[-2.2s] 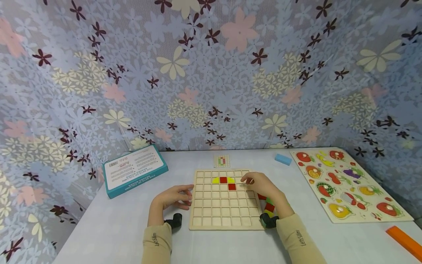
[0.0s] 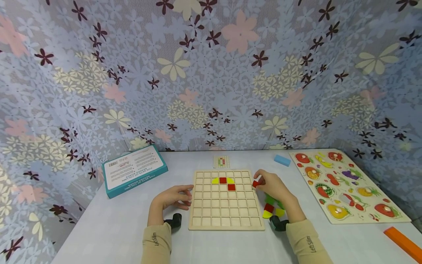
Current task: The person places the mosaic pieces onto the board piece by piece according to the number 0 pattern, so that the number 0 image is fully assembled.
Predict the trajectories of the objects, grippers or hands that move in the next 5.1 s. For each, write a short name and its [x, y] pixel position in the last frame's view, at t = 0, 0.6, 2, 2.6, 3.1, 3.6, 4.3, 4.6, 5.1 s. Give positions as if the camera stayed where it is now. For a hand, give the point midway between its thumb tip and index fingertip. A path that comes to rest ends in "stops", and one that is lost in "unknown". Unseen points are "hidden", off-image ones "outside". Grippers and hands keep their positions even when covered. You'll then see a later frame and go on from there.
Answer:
red square mosaic tile: [255, 184] [250, 181] [235, 186] [232, 194] stops
right hand: [260, 183] [254, 180] [239, 184] [238, 190] [239, 191] [240, 193] [239, 192] [243, 191] [256, 194]

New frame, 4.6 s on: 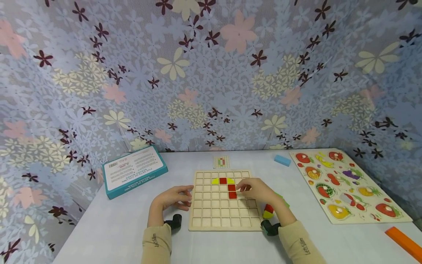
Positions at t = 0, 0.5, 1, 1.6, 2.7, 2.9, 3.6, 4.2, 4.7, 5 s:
red square mosaic tile: [269, 209] [269, 209] [269, 209] [269, 209] [269, 207] [269, 206] [267, 199] [261, 192] [252, 189] [245, 189]
right hand: [243, 191] [256, 194] [267, 202] [271, 206] [270, 205] [272, 206] [268, 197] [266, 191] [257, 188] [249, 187]

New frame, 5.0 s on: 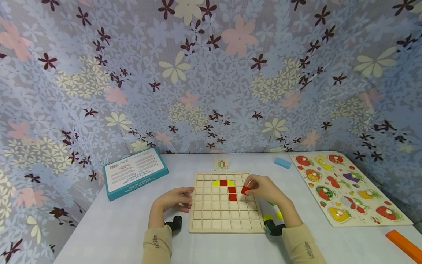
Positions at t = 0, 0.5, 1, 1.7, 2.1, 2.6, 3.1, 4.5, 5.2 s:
red square mosaic tile: [245, 191] [236, 192] [234, 202] [234, 205] stops
right hand: [250, 189] [242, 191] [239, 199] [240, 201] [240, 202] [240, 202] [250, 193] [272, 187] [275, 192]

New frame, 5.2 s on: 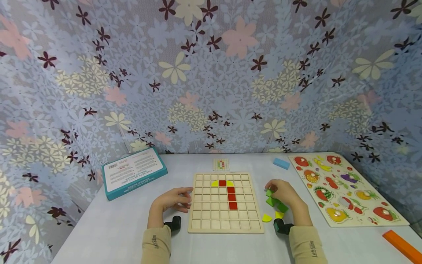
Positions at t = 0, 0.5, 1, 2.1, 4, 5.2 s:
green square mosaic tile: [269, 193] [267, 190] [258, 187] [232, 189] [216, 190] [216, 190]
right hand: [273, 192] [270, 190] [262, 184] [236, 187] [221, 186] [221, 186]

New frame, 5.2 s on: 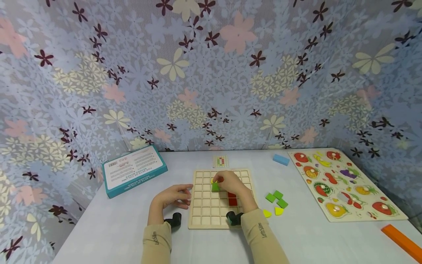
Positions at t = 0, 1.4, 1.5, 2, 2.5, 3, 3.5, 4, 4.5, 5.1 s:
right hand: [221, 183] [222, 184] [222, 183] [226, 182] [242, 183] [255, 185] [263, 186] [272, 190] [279, 193] [276, 186]

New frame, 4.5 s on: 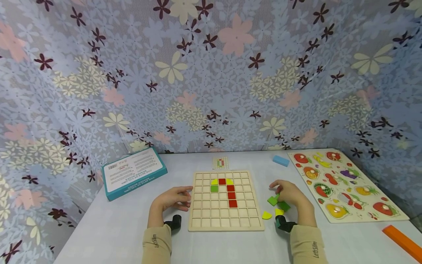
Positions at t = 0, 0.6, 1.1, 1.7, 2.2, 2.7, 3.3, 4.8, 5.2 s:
green square mosaic tile: [278, 197] [273, 189] [269, 186] [256, 186] [240, 184] [230, 186] [215, 193] [214, 197] [214, 197]
right hand: [279, 194] [275, 187] [271, 186] [260, 183] [244, 182] [234, 183] [222, 189] [224, 193] [231, 191]

